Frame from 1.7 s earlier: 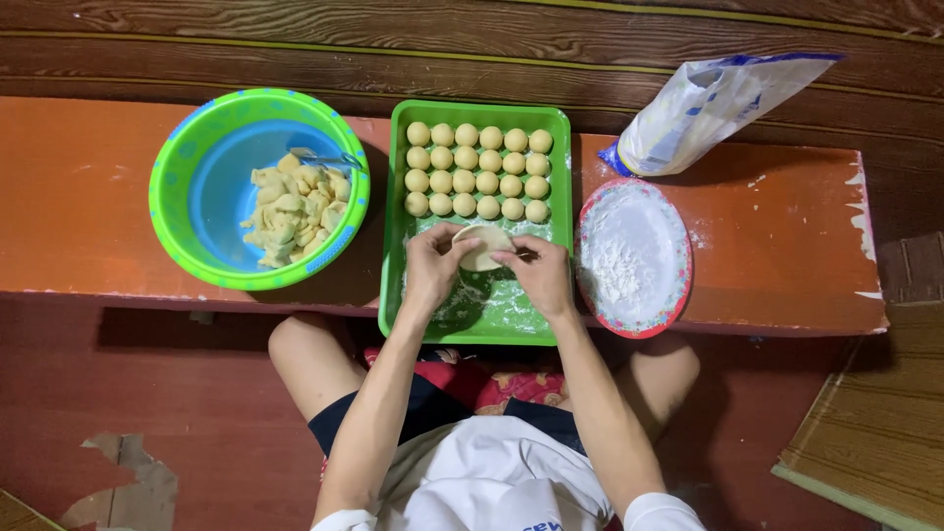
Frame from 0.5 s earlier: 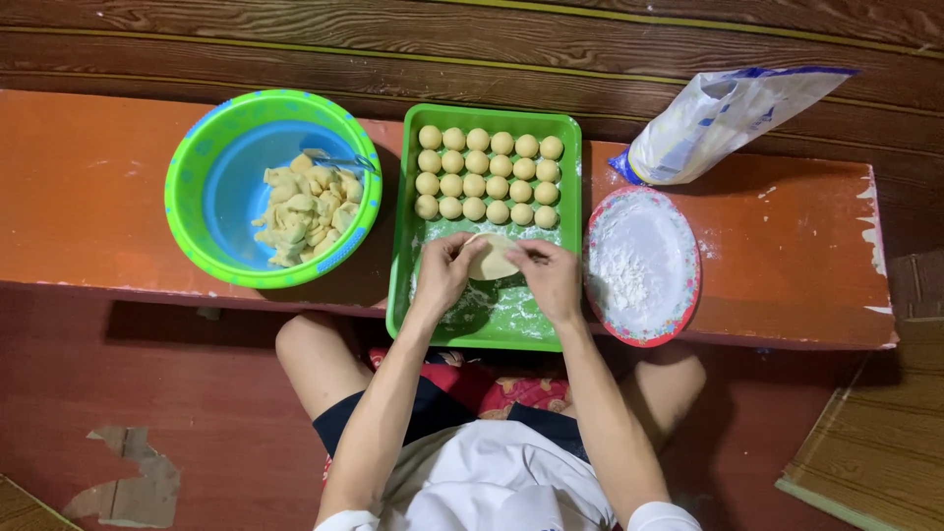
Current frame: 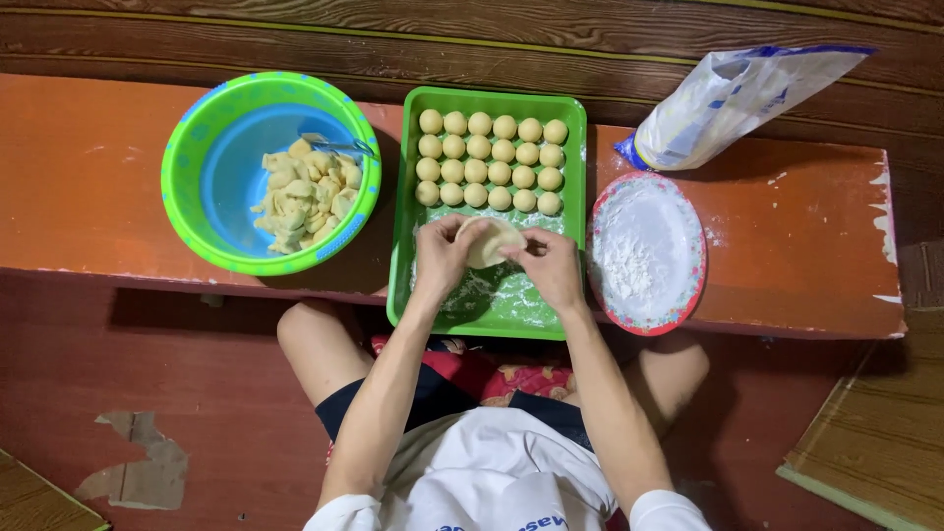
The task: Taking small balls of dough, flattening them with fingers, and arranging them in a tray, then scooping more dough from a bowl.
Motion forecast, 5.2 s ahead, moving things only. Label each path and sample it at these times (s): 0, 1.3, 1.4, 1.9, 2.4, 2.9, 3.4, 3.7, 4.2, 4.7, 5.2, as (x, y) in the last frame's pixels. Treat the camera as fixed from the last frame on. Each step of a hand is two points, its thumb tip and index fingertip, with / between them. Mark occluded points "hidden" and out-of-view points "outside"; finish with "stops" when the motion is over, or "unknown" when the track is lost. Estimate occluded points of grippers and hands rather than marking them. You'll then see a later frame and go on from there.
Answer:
pale yellow piece of dough: (490, 242) (506, 236) (497, 240) (501, 240) (508, 242) (498, 243) (494, 241) (497, 242) (497, 242) (504, 245) (466, 244)
left hand: (485, 226)/(484, 225) (500, 252)/(491, 232) (492, 236)/(481, 225) (504, 250)/(495, 230) (504, 245)/(498, 230) (492, 236)/(486, 224) (495, 236)/(491, 220) (493, 234)/(489, 221) (495, 230)/(490, 226) (420, 191)/(495, 192) (396, 200)/(483, 178)
right hand: (503, 251)/(509, 238) (516, 236)/(517, 226) (500, 257)/(507, 240) (514, 238)/(515, 225) (517, 231)/(519, 219) (504, 244)/(507, 235) (508, 240)/(515, 232) (505, 243)/(508, 236) (507, 235)/(511, 233) (506, 217)/(491, 211) (476, 294)/(470, 258)

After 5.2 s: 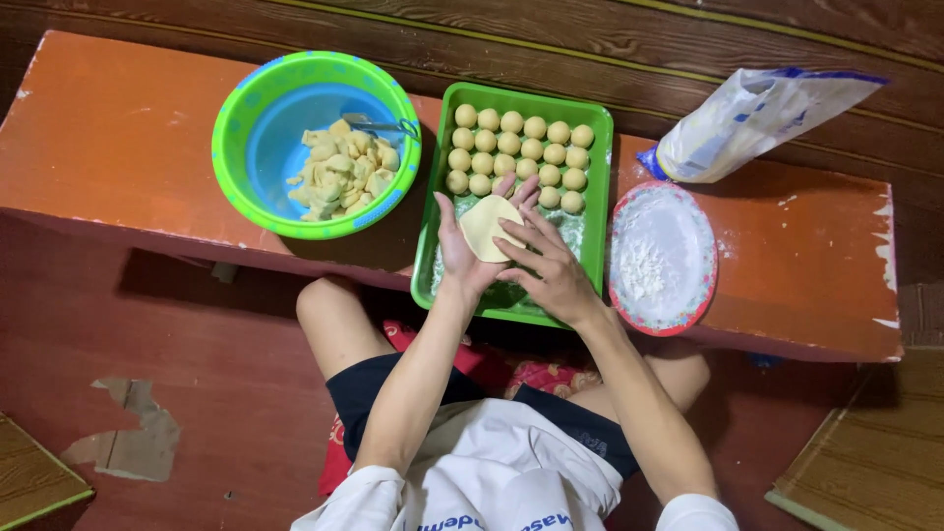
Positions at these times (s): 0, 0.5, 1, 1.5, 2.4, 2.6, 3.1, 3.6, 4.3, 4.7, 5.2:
pale yellow piece of dough: (491, 229) (494, 240) (488, 236) (486, 237) (490, 242) (494, 245) (498, 249) (492, 251) (504, 260) (498, 259) (493, 244)
left hand: (429, 180)/(513, 168) (428, 193)/(513, 177) (421, 194)/(503, 168) (413, 201)/(496, 166) (435, 192)/(514, 176) (437, 194)/(526, 183) (444, 191)/(537, 192) (451, 189)/(531, 195) (462, 199)/(544, 218) (451, 192)/(540, 199) (436, 198)/(514, 180)
right hand: (496, 277)/(494, 242) (497, 271)/(499, 261) (480, 280)/(487, 252) (494, 262)/(534, 216) (497, 260)/(493, 225) (521, 244)/(519, 201) (513, 238)/(503, 215) (499, 272)/(490, 227) (505, 249)/(488, 226) (500, 278)/(476, 244) (486, 263)/(498, 254)

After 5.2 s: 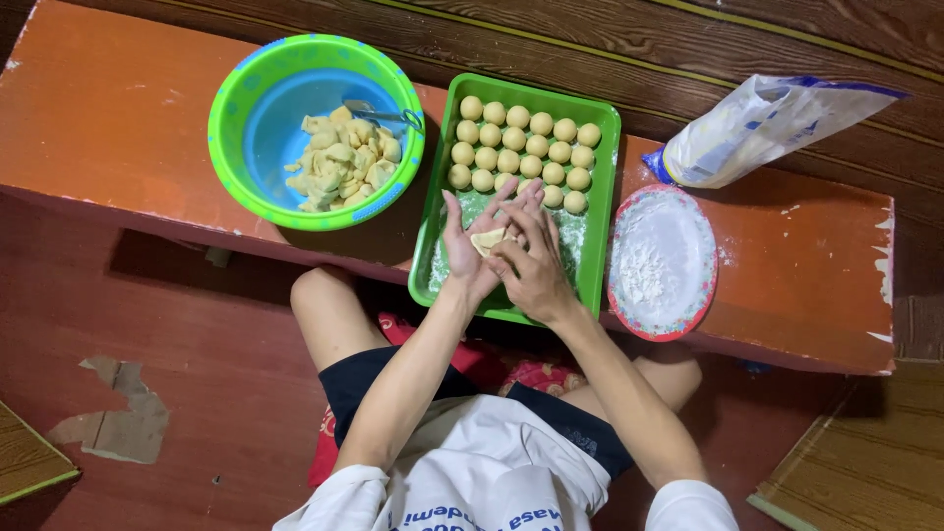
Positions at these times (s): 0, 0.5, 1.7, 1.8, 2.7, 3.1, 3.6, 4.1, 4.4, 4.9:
left hand: (434, 192)/(514, 177) (423, 203)/(504, 166) (423, 191)/(514, 176) (430, 191)/(525, 181) (419, 199)/(501, 161) (425, 193)/(507, 166) (443, 189)/(526, 177) (453, 190)/(518, 199) (450, 192)/(511, 199) (453, 193)/(538, 193)
right hand: (482, 261)/(495, 252) (484, 243)/(514, 241) (499, 271)/(495, 245) (505, 265)/(499, 247) (507, 242)/(524, 206) (502, 261)/(499, 233) (511, 270)/(504, 245) (500, 265)/(492, 243) (492, 278)/(487, 246) (498, 253)/(517, 237)

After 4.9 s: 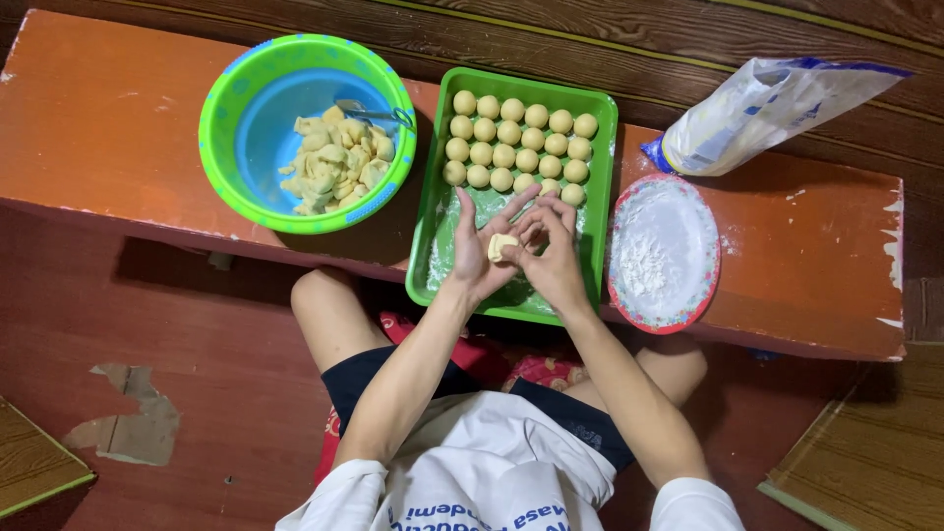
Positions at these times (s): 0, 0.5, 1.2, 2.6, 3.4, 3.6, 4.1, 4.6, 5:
left hand: (450, 191)/(535, 188) (433, 204)/(510, 186) (422, 203)/(509, 168) (466, 192)/(491, 169) (443, 194)/(503, 174) (473, 191)/(530, 179) (473, 193)/(514, 189) (451, 193)/(526, 184) (463, 196)/(531, 180)
right hand: (498, 250)/(516, 233) (481, 271)/(509, 259) (499, 227)/(517, 232) (518, 247)/(516, 220) (484, 274)/(482, 240) (505, 242)/(518, 200) (496, 264)/(495, 233) (487, 257)/(493, 237) (501, 240)/(559, 196)

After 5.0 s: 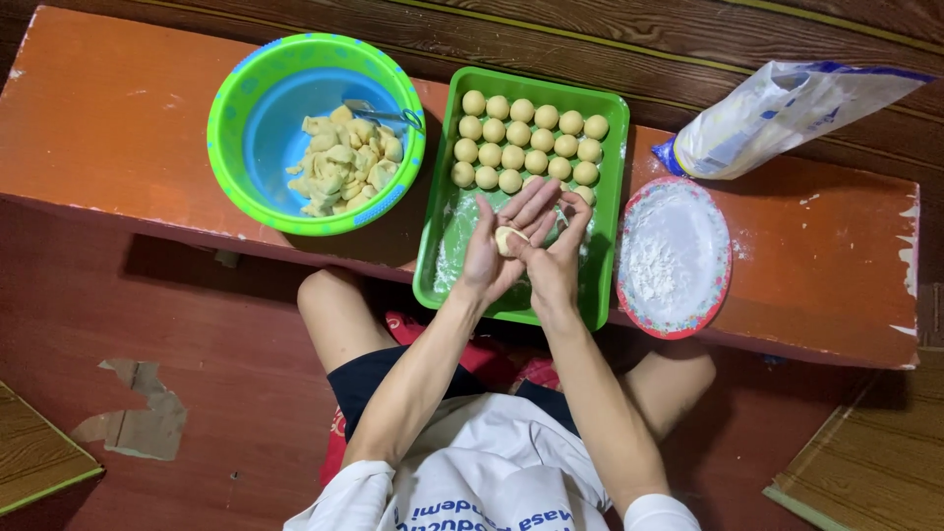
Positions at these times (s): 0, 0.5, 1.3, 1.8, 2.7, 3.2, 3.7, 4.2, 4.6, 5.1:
pale yellow piece of dough: (509, 240) (497, 232) (497, 239) (517, 258) (507, 246) (499, 247) (508, 239) (491, 241) (508, 246) hidden
left hand: (468, 193)/(538, 177) (471, 186)/(513, 164) (447, 191)/(527, 177) (490, 198)/(546, 200) (479, 190)/(529, 180) (467, 194)/(521, 186) (479, 193)/(531, 180) (446, 192)/(507, 173) (489, 191)/(521, 172) (474, 213)/(514, 163)
right hand: (507, 237)/(566, 193) (535, 238)/(550, 200) (491, 275)/(500, 240) (509, 248)/(508, 236) (520, 250)/(506, 226) (495, 269)/(488, 241) (494, 232)/(515, 205) (493, 254)/(489, 217) (518, 211)/(525, 176) (496, 210)/(511, 161)

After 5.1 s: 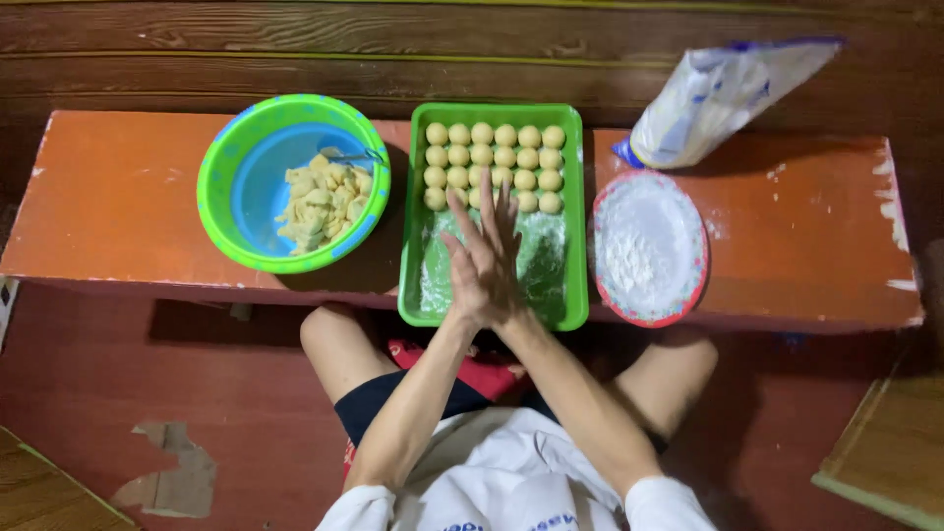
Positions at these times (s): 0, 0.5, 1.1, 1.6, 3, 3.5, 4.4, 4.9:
left hand: (445, 236)/(479, 186) (451, 229)/(459, 174) (411, 243)/(479, 230) (421, 256)/(476, 231) (444, 216)/(493, 213) (428, 235)/(490, 216) (434, 245)/(481, 187) (398, 225)/(472, 187)
right hand: (465, 230)/(475, 185) (451, 221)/(462, 164) (462, 243)/(467, 173) (436, 296)/(441, 207) (465, 252)/(483, 185) (464, 240)/(481, 172) (467, 248)/(479, 173) (455, 264)/(474, 188)

